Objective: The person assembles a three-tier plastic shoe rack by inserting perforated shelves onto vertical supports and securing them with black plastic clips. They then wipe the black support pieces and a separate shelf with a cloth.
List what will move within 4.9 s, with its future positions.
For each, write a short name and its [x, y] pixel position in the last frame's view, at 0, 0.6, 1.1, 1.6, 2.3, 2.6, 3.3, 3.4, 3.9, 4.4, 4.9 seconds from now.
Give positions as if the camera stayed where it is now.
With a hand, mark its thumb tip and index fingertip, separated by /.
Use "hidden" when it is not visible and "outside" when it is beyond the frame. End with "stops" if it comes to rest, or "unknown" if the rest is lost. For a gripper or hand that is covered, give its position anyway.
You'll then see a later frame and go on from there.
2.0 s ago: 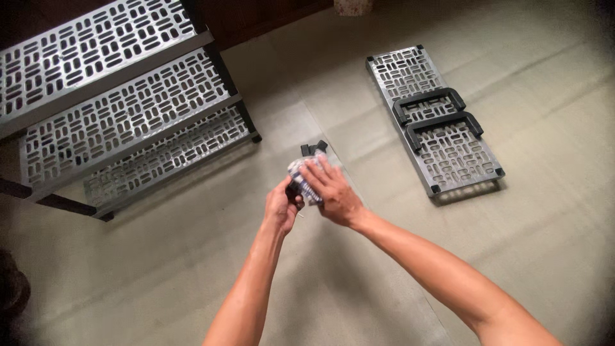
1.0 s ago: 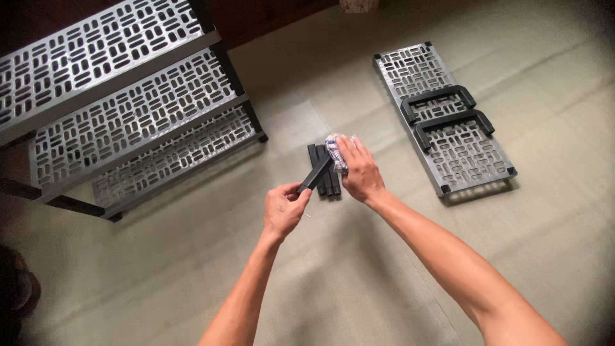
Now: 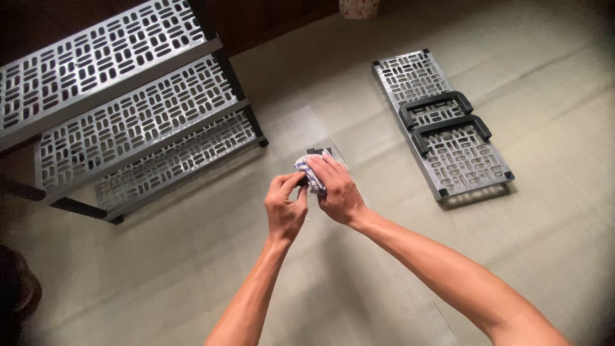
checkered cloth: [311, 172] [350, 148] [326, 166] [303, 166] [318, 157] [329, 154] [341, 148] [328, 150] [333, 166] [353, 164] [349, 164]
black plastic support tube: [305, 178] [330, 166] [316, 160] [291, 182] [306, 172] [314, 171] [328, 166] [331, 162] [293, 162] [290, 183] [289, 175]
left hand: [304, 186]/[302, 172] [317, 198]/[311, 194] [300, 165]/[298, 169] [277, 167]/[290, 179] [303, 184]/[294, 168] [305, 189]/[304, 171] [319, 198]/[309, 186] [326, 197]/[315, 187] [297, 189]/[292, 192] [299, 204]/[287, 209] [316, 187]/[303, 187]
right hand: [320, 184]/[311, 161] [356, 145]/[348, 142] [320, 182]/[319, 166] [316, 187]/[303, 158] [326, 175]/[319, 149] [333, 168]/[329, 141] [346, 154]/[343, 151] [341, 157]/[337, 153] [344, 171]/[344, 169] [359, 164]/[356, 160] [353, 166]/[351, 160]

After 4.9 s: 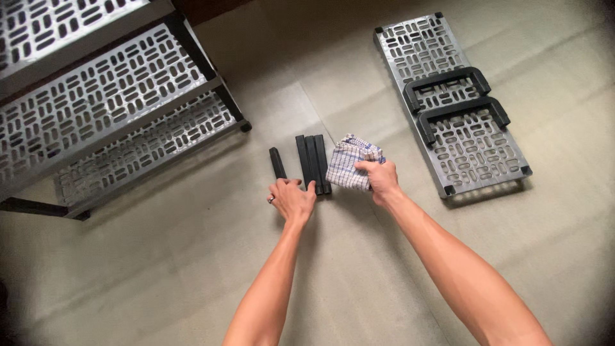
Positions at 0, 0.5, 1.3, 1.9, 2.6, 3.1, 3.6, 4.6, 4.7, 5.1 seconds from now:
checkered cloth: [353, 161] [355, 162] [320, 175] [316, 175] [332, 160] [346, 143] [361, 139] [337, 170] stops
black plastic support tube: [305, 161] [303, 166] [308, 193] [298, 199] [311, 182] [327, 189] [334, 171] [313, 166] [311, 168] [302, 165]
left hand: [314, 184]/[300, 183] [304, 186]/[296, 188] [310, 187]/[311, 178] [303, 198]/[298, 181] [302, 185]/[300, 179] [314, 195]/[320, 190] [319, 201]/[322, 192] [299, 156]/[295, 146] [299, 160]/[295, 149] [279, 160]/[281, 143]
right hand: [357, 164]/[355, 157] [360, 164]/[358, 159] [325, 199]/[318, 170] [322, 199]/[315, 167] [336, 186]/[330, 154] [347, 170]/[347, 134] [351, 155]/[356, 132] [331, 186]/[334, 155] [329, 185]/[333, 153] [331, 189]/[329, 157]

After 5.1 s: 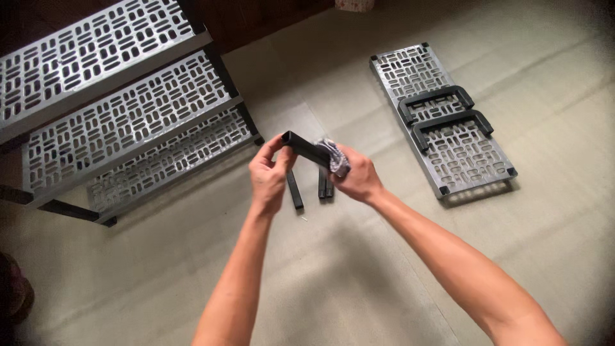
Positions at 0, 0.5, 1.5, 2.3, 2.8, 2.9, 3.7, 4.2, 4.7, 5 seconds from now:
checkered cloth: [334, 157] [327, 169] [346, 155] [339, 169] [343, 170] [342, 169] [354, 158] [329, 168] [328, 168] [341, 154]
black plastic support tube: [307, 150] [312, 163] [331, 186] [267, 179] [272, 179] stops
black plastic support tube: [322, 183] [322, 183] [322, 183] [322, 183] [322, 183] [322, 183] [299, 163] [314, 198] [303, 224] [286, 233]
left hand: [288, 146]/[289, 134] [308, 161]/[305, 155] [331, 217]/[318, 201] [281, 199]/[267, 203] [293, 197]/[282, 196] [307, 196]/[294, 195] [301, 194]/[300, 196] [318, 190]/[315, 187] [316, 182]/[314, 180] [313, 193]/[305, 183]
right hand: [332, 172]/[328, 145] [318, 184]/[320, 166] [348, 156]/[356, 160] [341, 168]/[348, 169] [345, 167]/[349, 167] [344, 167]/[349, 168] [354, 162]/[361, 160] [338, 181]/[328, 160] [336, 185]/[327, 163] [346, 170]/[338, 143]

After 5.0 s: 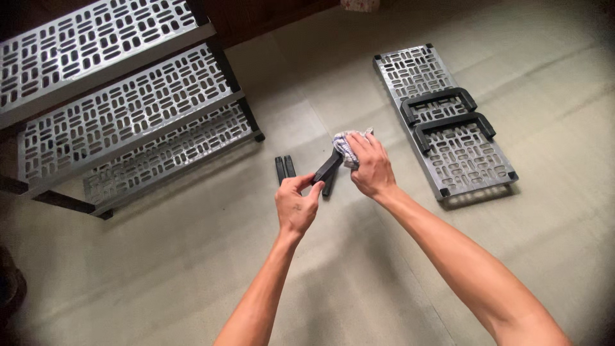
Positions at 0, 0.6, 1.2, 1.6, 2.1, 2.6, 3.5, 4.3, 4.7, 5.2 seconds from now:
checkered cloth: [348, 146] [349, 148] [349, 155] [321, 157] [355, 145] [324, 171] [357, 143] [336, 166] [348, 164] [351, 165]
black plastic support tube: [328, 167] [332, 167] [339, 170] [308, 171] [336, 154] [305, 170] [322, 162] [259, 185] [261, 184] [264, 181]
left hand: [321, 183]/[313, 173] [321, 188]/[317, 174] [318, 193]/[325, 182] [305, 176]/[300, 171] [334, 194]/[325, 186] [298, 158]/[299, 168] [318, 185]/[307, 181] [271, 204]/[261, 211] [274, 205]/[263, 211] [319, 196]/[304, 192]
right hand: [353, 162]/[346, 136] [356, 155]/[346, 135] [356, 160]/[347, 155] [328, 178]/[317, 153] [351, 144]/[347, 140] [316, 188]/[323, 181] [354, 151]/[351, 144] [344, 170]/[342, 168] [355, 168]/[352, 165] [359, 169]/[355, 166]

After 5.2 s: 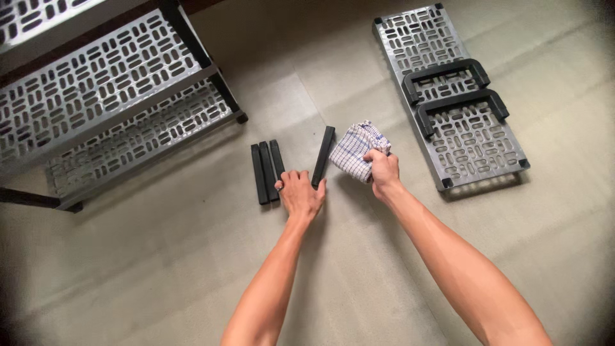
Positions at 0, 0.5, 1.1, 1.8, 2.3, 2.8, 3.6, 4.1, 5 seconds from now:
checkered cloth: [358, 150] [366, 134] [329, 143] [343, 120] [325, 136] [355, 123] [335, 149] [341, 134] [355, 149]
black plastic support tube: [323, 158] [336, 153] [318, 179] [325, 168] [330, 184] [346, 158] [315, 168] [335, 171] [313, 191]
left hand: [324, 182]/[307, 178] [321, 180]/[314, 173] [320, 177]/[315, 168] [310, 169]/[315, 174] [312, 170]/[320, 176] [327, 178]/[334, 185] [285, 133]/[286, 142] [303, 155]/[301, 148] [316, 208]/[306, 199]
right hand: [367, 155]/[363, 151] [374, 149]/[376, 131] [339, 163]/[327, 141] [350, 140]/[341, 117] [336, 159]/[324, 133] [350, 129]/[346, 124] [330, 172]/[335, 165] [345, 137]/[341, 144] [354, 145]/[362, 149]

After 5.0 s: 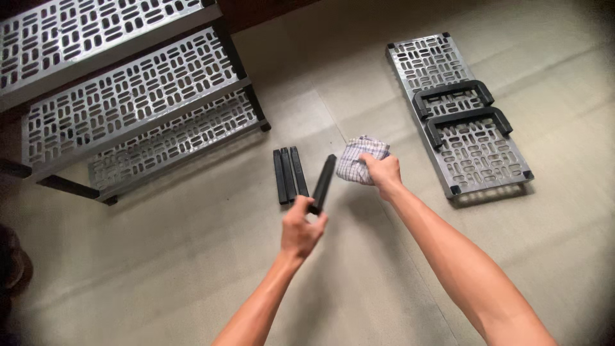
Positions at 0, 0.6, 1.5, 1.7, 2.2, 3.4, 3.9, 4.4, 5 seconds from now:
checkered cloth: [360, 160] [365, 176] [391, 182] stops
black plastic support tube: [299, 172] [299, 172] [299, 172] [196, 151] [120, 102] hidden outside outside outside
black plastic support tube: [289, 174] [289, 174] [289, 174] [202, 157] [131, 112] hidden outside outside outside
black plastic support tube: [280, 177] [280, 177] [280, 177] [279, 174] [256, 158] outside outside outside outside
black plastic support tube: [323, 184] [283, 181] [247, 192] [243, 189] [218, 173] outside outside outside outside
left hand: [321, 213]/[312, 204] [278, 201]/[271, 203] [246, 212]/[244, 218] [241, 210]/[239, 216] [210, 200]/[209, 203] outside outside outside outside
right hand: [360, 155]/[367, 158] [363, 174]/[391, 158] [264, 197]/[300, 165] [275, 197]/[303, 164] [254, 184]/[286, 145] outside outside outside outside

